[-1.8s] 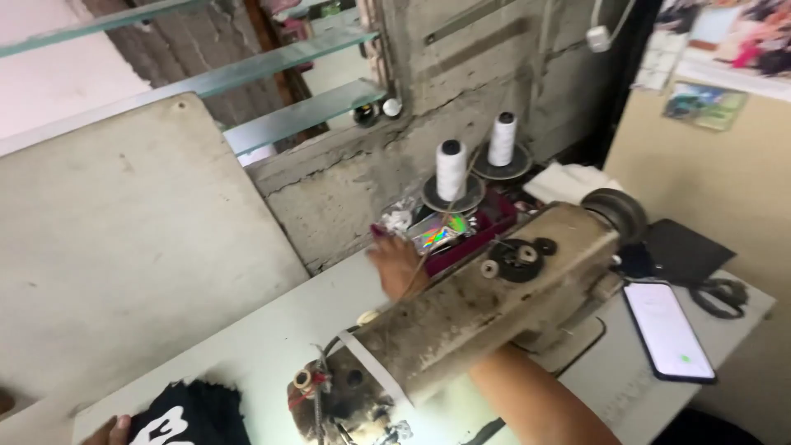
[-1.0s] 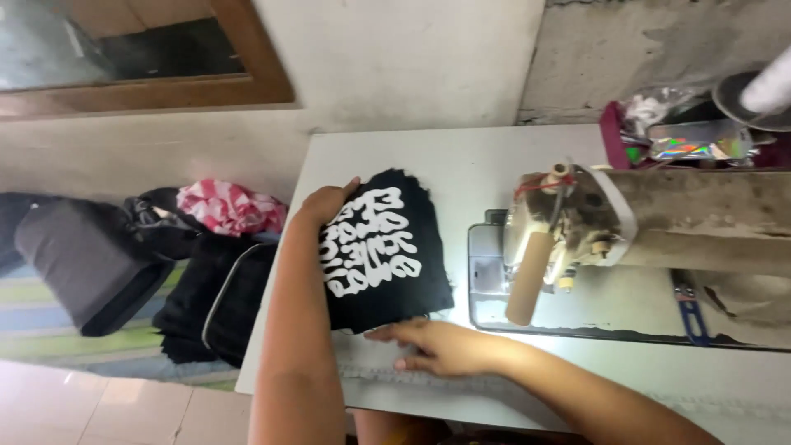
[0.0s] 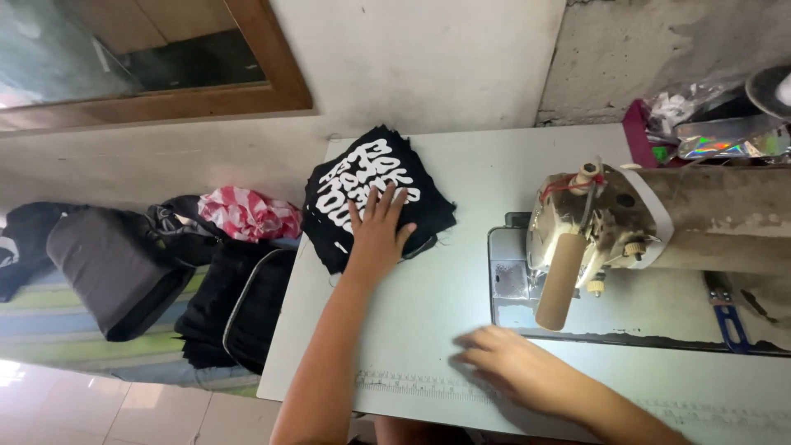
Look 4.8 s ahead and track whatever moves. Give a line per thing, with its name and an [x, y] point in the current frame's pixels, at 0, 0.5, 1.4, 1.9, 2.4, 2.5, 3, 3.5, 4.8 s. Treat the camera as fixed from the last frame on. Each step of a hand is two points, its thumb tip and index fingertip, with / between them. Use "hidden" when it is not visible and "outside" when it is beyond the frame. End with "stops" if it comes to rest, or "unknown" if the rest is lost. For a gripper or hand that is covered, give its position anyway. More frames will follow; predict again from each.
black fabric pocket piece: hidden [386, 213] [492, 376] [490, 377] [484, 371] [487, 370] [486, 358] stops
left hand: [410, 221]/[403, 192] [405, 217]/[402, 214] [535, 313]/[525, 293] [524, 309]/[520, 301] [542, 356]/[548, 321] [544, 351]/[551, 325] [537, 333]/[543, 323] [532, 324]/[535, 319] [496, 304]/[498, 284]
right hand: [473, 366]/[459, 359] [573, 384]/[563, 365] [548, 369]/[546, 339] [551, 380]/[538, 344] [551, 412]/[540, 371] [549, 414]/[540, 374] [551, 392]/[544, 357] [550, 386]/[544, 350] unknown

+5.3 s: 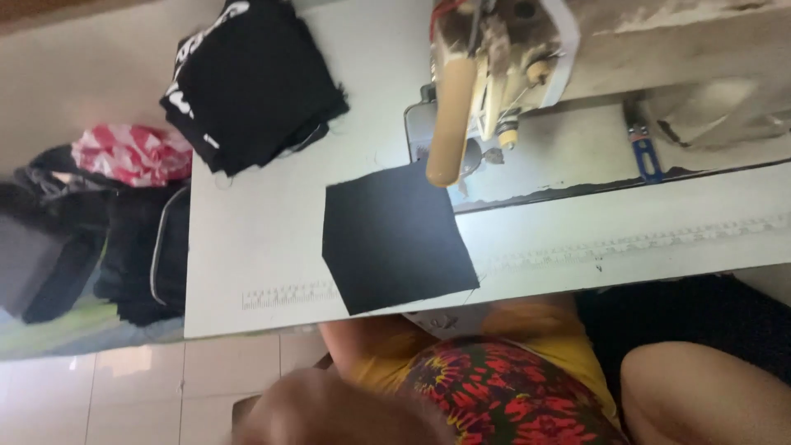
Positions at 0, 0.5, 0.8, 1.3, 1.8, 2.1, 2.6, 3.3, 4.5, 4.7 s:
black fabric pocket piece: [398, 239] [401, 251] [399, 240] [393, 245] [402, 258] [405, 247] [403, 238] [404, 225] [394, 174] [394, 165]
left hand: [360, 245]/[358, 230] [396, 195]/[388, 186] [410, 180]/[403, 174] [435, 175]/[423, 153] [444, 212]/[446, 193] [447, 209]/[451, 196] [447, 198]/[451, 174] [420, 199]/[422, 180] [341, 164]/[349, 138] [339, 147]/[347, 123]

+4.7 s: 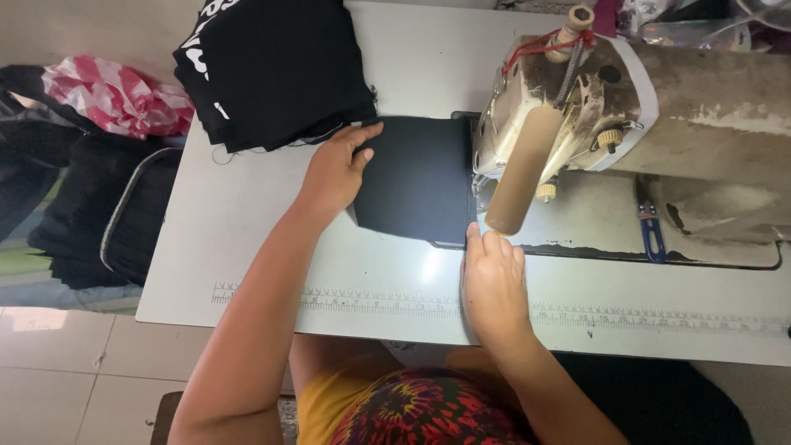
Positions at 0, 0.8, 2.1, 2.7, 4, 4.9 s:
black fabric pocket piece: [414, 180] [405, 134] [434, 101] stops
black fabric pocket piece: hidden hidden [279, 58] [272, 57] [288, 80] [409, 265]
left hand: [368, 149]/[381, 126] [363, 108]/[373, 81] [324, 95]/[322, 67] [332, 104]/[332, 82] [319, 120]/[324, 120] [451, 211]/[453, 191]
right hand: [474, 257]/[473, 229] [479, 250]/[473, 214] [477, 251]/[468, 229] [471, 250]/[466, 229] [465, 251]/[448, 244] [455, 261]/[473, 229]

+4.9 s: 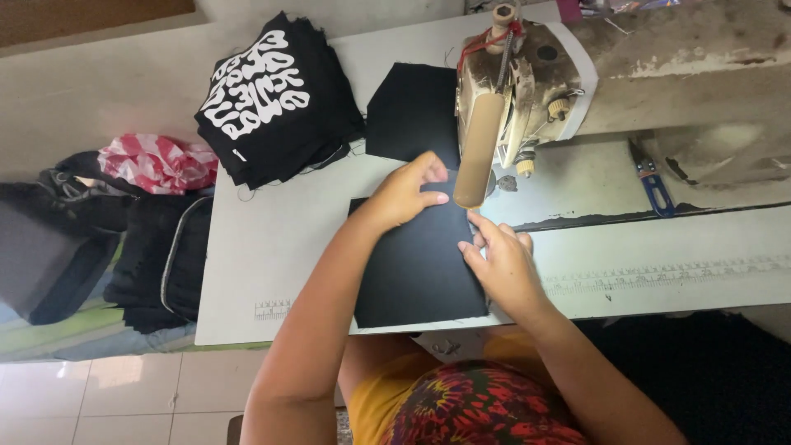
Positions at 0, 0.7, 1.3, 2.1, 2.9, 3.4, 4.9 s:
black fabric pocket piece: [418, 257] [413, 257] [413, 249] [417, 241] [405, 199] [400, 161] [388, 135]
left hand: [447, 201]/[445, 183] [459, 197]/[454, 184] [463, 222]/[467, 199] [375, 230]/[358, 229] [365, 183]/[377, 166] [361, 144]/[373, 124] [282, 110]/[285, 110]
right hand: [458, 246]/[471, 214] [471, 258]/[468, 227] [473, 257]/[471, 229] [479, 275]/[475, 238] [476, 248]/[470, 222] [477, 233]/[469, 208] [467, 233]/[458, 206]

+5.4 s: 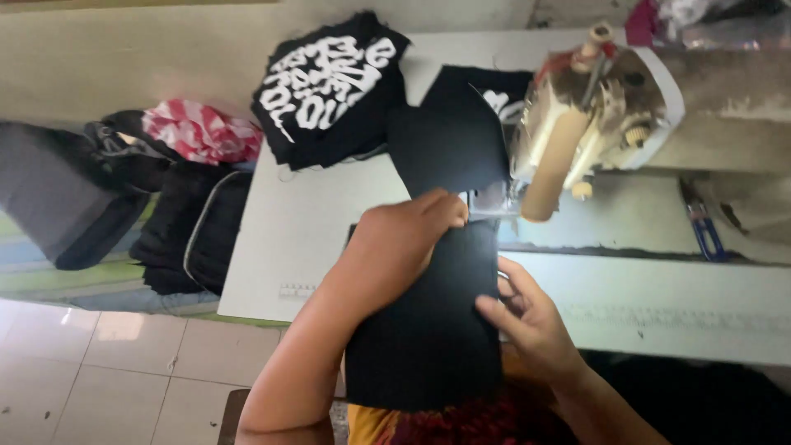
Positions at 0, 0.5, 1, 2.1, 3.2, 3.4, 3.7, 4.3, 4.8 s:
black fabric pocket piece: [423, 315] [448, 280] [444, 273] [451, 260] [457, 208] [455, 194] [456, 176] [454, 141] [490, 114]
left hand: [428, 233]/[454, 222] [511, 222]/[504, 197] [504, 237]/[506, 227] [500, 226]/[515, 205] [418, 190]/[435, 167] [417, 174]/[434, 153] [418, 153]/[434, 131] [409, 126]/[425, 97] [332, 43]/[327, 15]
right hand: [483, 304]/[487, 248] [507, 275]/[512, 246] [511, 279]/[511, 246] [519, 260]/[517, 249] [515, 255]/[516, 225] [513, 255]/[515, 225] [515, 249]/[516, 222] [524, 235]/[516, 200] [422, 197]/[404, 172]

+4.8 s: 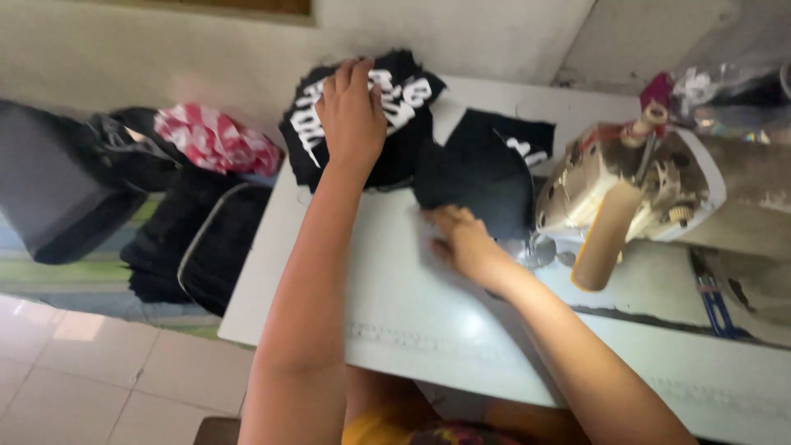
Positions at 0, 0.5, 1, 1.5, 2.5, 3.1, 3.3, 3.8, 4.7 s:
stack of black fabric pieces with white lettering: [361, 121] [363, 139] [339, 177] [342, 171] stops
black fabric pocket piece: hidden hidden [344, 165] [478, 341] [475, 321] [474, 303] [471, 299] [476, 289] [481, 244]
left hand: [376, 89]/[376, 62] [375, 62]/[362, 75] [362, 192]/[353, 173] [488, 285]/[480, 292] [544, 277]/[535, 257] [526, 281]/[530, 272] [526, 278]/[535, 264] [444, 260]/[431, 251] [497, 311]/[526, 297]
right hand: [441, 244]/[425, 216] [428, 166]/[426, 148] [420, 206]/[408, 208] [513, 361]/[515, 318] [539, 333]/[542, 299] [538, 315]/[535, 291] [535, 313]/[532, 298] [538, 314]/[537, 285] [534, 309]/[535, 291]

